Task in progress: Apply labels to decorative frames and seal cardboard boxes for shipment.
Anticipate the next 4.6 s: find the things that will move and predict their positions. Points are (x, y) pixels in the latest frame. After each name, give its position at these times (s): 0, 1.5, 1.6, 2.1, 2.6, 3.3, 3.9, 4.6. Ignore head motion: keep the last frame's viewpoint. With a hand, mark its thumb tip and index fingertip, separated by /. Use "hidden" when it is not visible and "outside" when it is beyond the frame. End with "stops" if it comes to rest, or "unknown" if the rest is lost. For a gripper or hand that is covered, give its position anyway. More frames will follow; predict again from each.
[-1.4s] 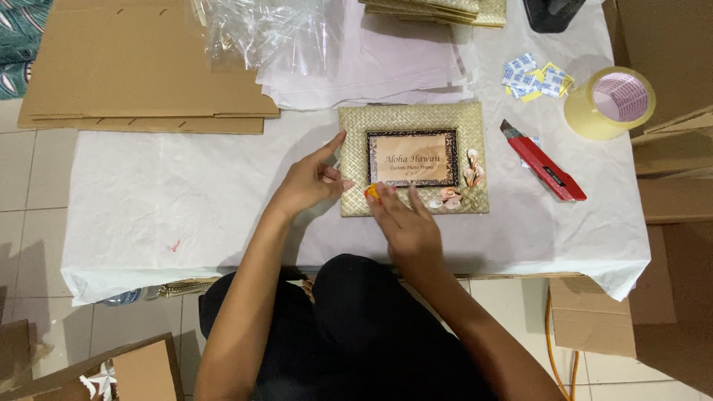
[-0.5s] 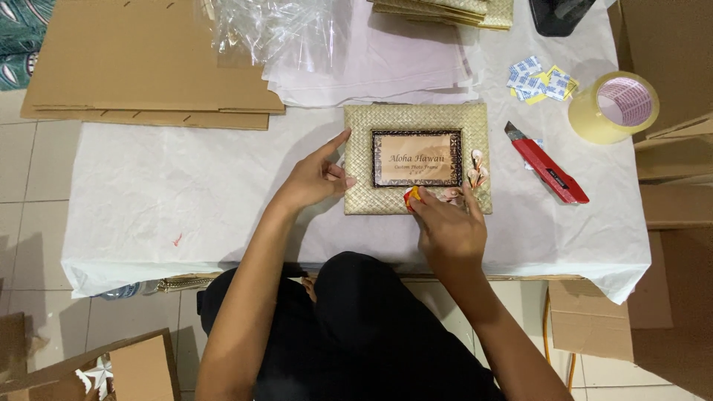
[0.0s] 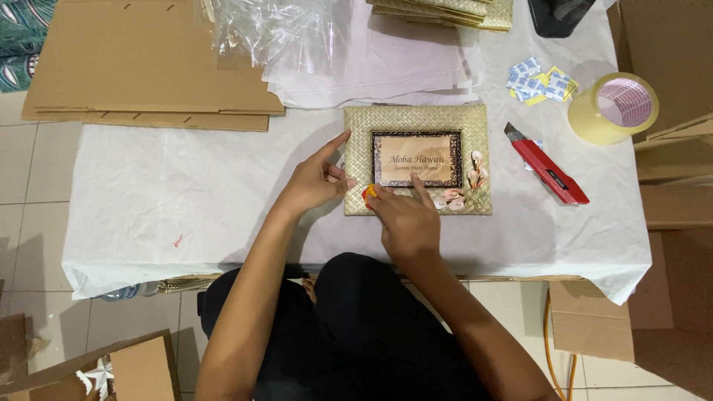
small red and yellow cloth wad: (370, 194) (375, 197) (368, 193) (412, 196) (381, 196) (419, 195) (376, 193) (426, 194)
right hand: (379, 205)/(368, 200) (380, 208)/(374, 203) (370, 206)/(368, 202) (414, 203)/(415, 200) (383, 205)/(382, 200) (423, 200)/(424, 194) (378, 208)/(373, 197) (416, 210)/(411, 198)

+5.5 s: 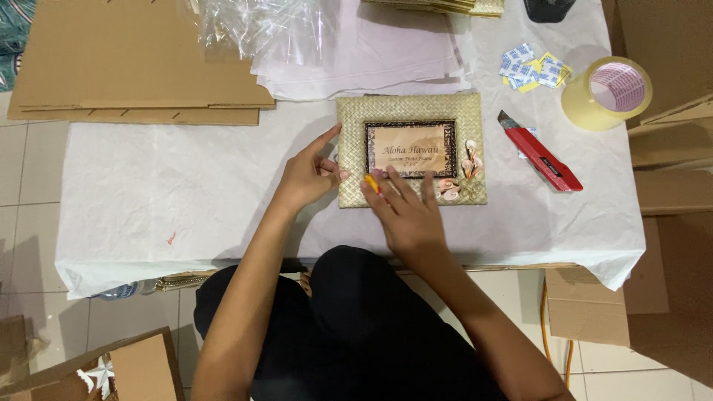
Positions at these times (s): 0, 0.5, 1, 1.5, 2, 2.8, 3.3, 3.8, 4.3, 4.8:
small red and yellow cloth wad: (372, 183) (421, 185) (369, 180) (417, 185) (367, 181) (394, 183) (365, 180) (371, 191) (347, 149) (350, 130)
left hand: (346, 176)/(338, 129) (345, 178)/(338, 130) (347, 177)/(339, 128) (348, 177)/(339, 130) (347, 177)/(338, 130) (348, 179)/(338, 152) (362, 185)/(366, 173) (366, 203)/(369, 196) (339, 161)/(347, 160) (349, 138)/(349, 112)
right hand: (374, 208)/(360, 184) (412, 207)/(408, 189) (365, 206)/(358, 183) (413, 207)/(404, 186) (368, 204)/(354, 183) (393, 205)/(381, 186) (360, 197)/(361, 177) (447, 196)/(465, 164) (447, 196)/(459, 164) (445, 195)/(457, 166)

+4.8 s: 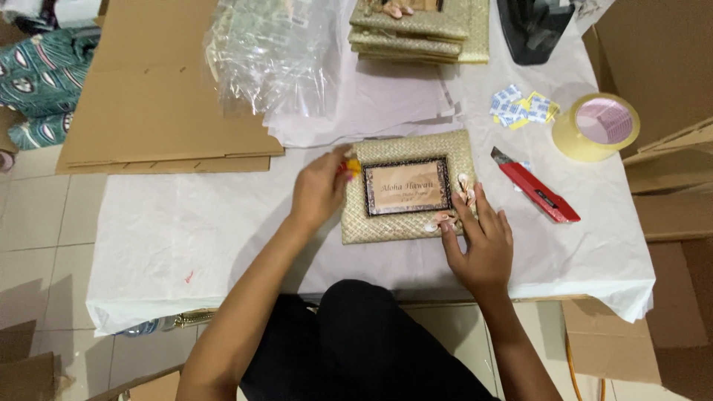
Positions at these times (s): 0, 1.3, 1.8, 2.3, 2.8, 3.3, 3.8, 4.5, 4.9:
small red and yellow cloth wad: (351, 167) (344, 159) (353, 173) (357, 189) (347, 157) (351, 161) (360, 168) (346, 156) (359, 197)
left hand: (351, 174)/(350, 151) (335, 163)/(348, 160) (344, 181)/(353, 176) (350, 196)/(360, 188) (341, 165)/(347, 158) (347, 168)/(352, 158) (357, 173)/(362, 165) (340, 161)/(347, 152) (353, 205)/(361, 200)

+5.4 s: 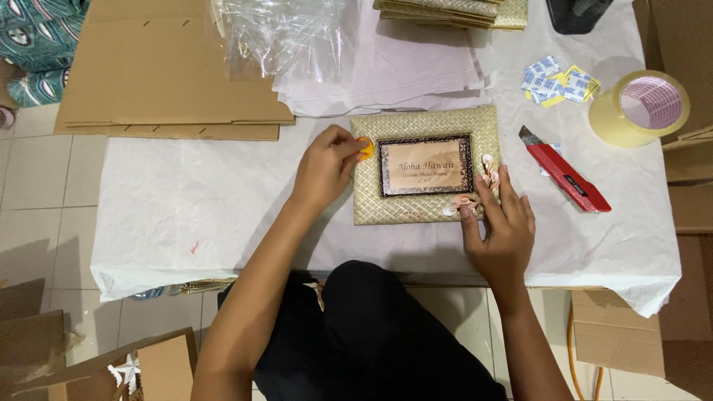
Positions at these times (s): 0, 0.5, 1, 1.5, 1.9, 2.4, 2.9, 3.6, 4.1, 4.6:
small red and yellow cloth wad: (364, 148) (370, 166) (368, 189) (361, 150) (367, 153) (384, 205) (426, 216) (389, 199) (388, 205) (382, 209)
left hand: (359, 157)/(366, 147) (364, 175)/(373, 168) (358, 197)/(374, 189) (355, 160)/(366, 144) (362, 164)/(370, 152) (380, 215)/(383, 205) (419, 222)/(424, 219) (385, 204)/(390, 196) (380, 208)/(386, 203) (369, 219)/(376, 210)

